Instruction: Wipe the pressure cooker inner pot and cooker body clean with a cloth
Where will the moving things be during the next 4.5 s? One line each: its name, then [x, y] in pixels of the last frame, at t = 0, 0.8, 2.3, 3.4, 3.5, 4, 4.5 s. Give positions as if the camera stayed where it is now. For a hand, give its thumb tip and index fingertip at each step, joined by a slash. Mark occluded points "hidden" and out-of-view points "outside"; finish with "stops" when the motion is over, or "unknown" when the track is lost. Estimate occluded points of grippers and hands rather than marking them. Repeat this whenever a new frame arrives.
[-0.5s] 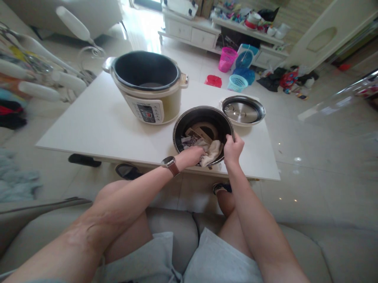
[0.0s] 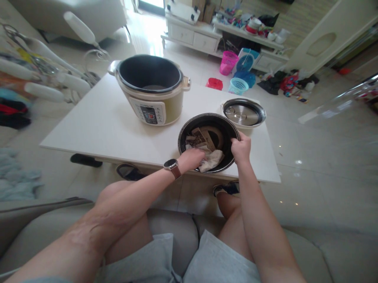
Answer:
beige patterned cloth: [207, 156] [206, 151] [205, 156] [205, 155] [205, 155] [213, 147] [171, 110]
left hand: [200, 159]/[208, 161] [200, 159]/[209, 160] [201, 159]/[201, 161] [198, 157]/[201, 160] [199, 158]/[202, 160] [215, 150]/[216, 147] [167, 103]/[172, 104]
right hand: [232, 139]/[227, 130] [228, 135]/[225, 132] [231, 138]/[227, 129] [230, 139]/[229, 128] [231, 140]/[228, 129] [231, 139]/[227, 133] [233, 140]/[231, 138]

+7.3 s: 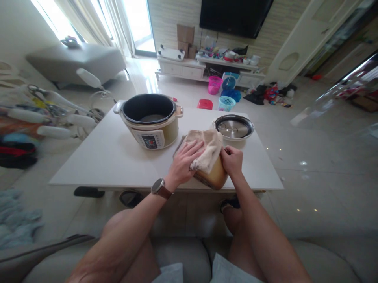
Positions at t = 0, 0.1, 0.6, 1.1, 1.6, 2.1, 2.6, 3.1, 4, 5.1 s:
beige patterned cloth: [204, 149] [206, 150] [183, 138] [198, 142] [200, 143] [182, 143] [197, 140] [195, 141] [195, 142] [186, 138]
left hand: [202, 163]/[207, 149] [203, 165]/[210, 151] [185, 144]/[186, 140] [200, 155]/[199, 143] [202, 159]/[202, 146] [185, 144]/[187, 144] [199, 153]/[198, 142] [197, 154]/[196, 142] [199, 155]/[198, 143] [188, 145]/[189, 140]
right hand: [219, 146]/[226, 158] [219, 146]/[227, 158] [219, 147]/[228, 160] [221, 144]/[234, 159] [221, 143]/[232, 159] stops

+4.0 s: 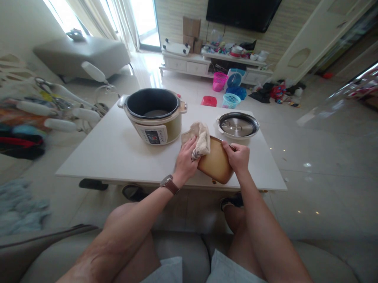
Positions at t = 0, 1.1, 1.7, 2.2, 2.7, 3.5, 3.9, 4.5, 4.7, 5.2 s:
gold inner pot with black interior: [213, 160] [209, 155] [208, 158] [207, 156] [207, 155] [206, 155] stops
beige patterned cloth: [198, 139] [189, 134] [197, 138] [184, 143] [192, 134] [190, 134] [186, 138] [182, 142] [187, 136] [181, 141]
left hand: [202, 152]/[201, 140] [191, 142]/[192, 137] [202, 152]/[202, 138] [186, 143]/[189, 142] [194, 143]/[194, 135] [191, 142]/[191, 135] [188, 142]/[190, 137] [185, 143]/[188, 143] [189, 143]/[190, 137] [184, 142]/[187, 141]
right hand: [222, 141]/[236, 155] [223, 142]/[234, 156] [220, 142]/[232, 156] [221, 143]/[233, 156] [222, 141]/[232, 155] [220, 143]/[230, 156] [217, 141]/[227, 153] [220, 142]/[230, 156] stops

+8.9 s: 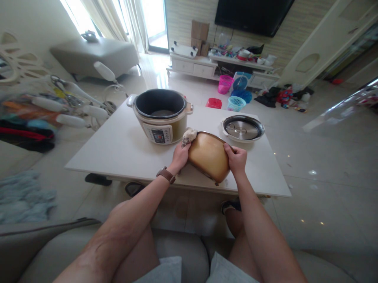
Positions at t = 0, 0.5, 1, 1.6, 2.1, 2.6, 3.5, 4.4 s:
beige patterned cloth: [188, 138] [203, 139] [185, 137] [190, 138] [202, 138] [187, 138] stops
left hand: [190, 142]/[192, 139] [205, 155]/[206, 142] [187, 140]/[190, 139] [192, 142]/[193, 139] [204, 153]/[205, 139] [188, 141]/[190, 139] stops

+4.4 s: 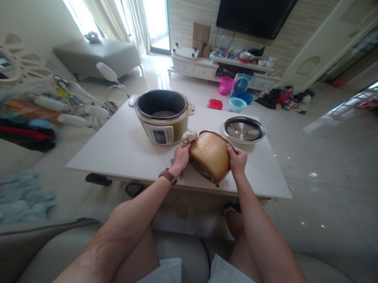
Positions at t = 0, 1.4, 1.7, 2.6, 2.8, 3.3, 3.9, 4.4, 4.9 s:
beige patterned cloth: [188, 138] [187, 139] [193, 142] [188, 138] [203, 140] [192, 136] [186, 140] stops
left hand: [190, 142]/[191, 141] [189, 142]/[191, 140] [196, 147]/[197, 140] [190, 142]/[192, 139] [205, 157]/[208, 143] [193, 143]/[194, 137] [188, 142]/[190, 141] stops
right hand: [227, 144]/[234, 158] [220, 148]/[230, 159] [222, 146]/[237, 160] [225, 145]/[235, 158] stops

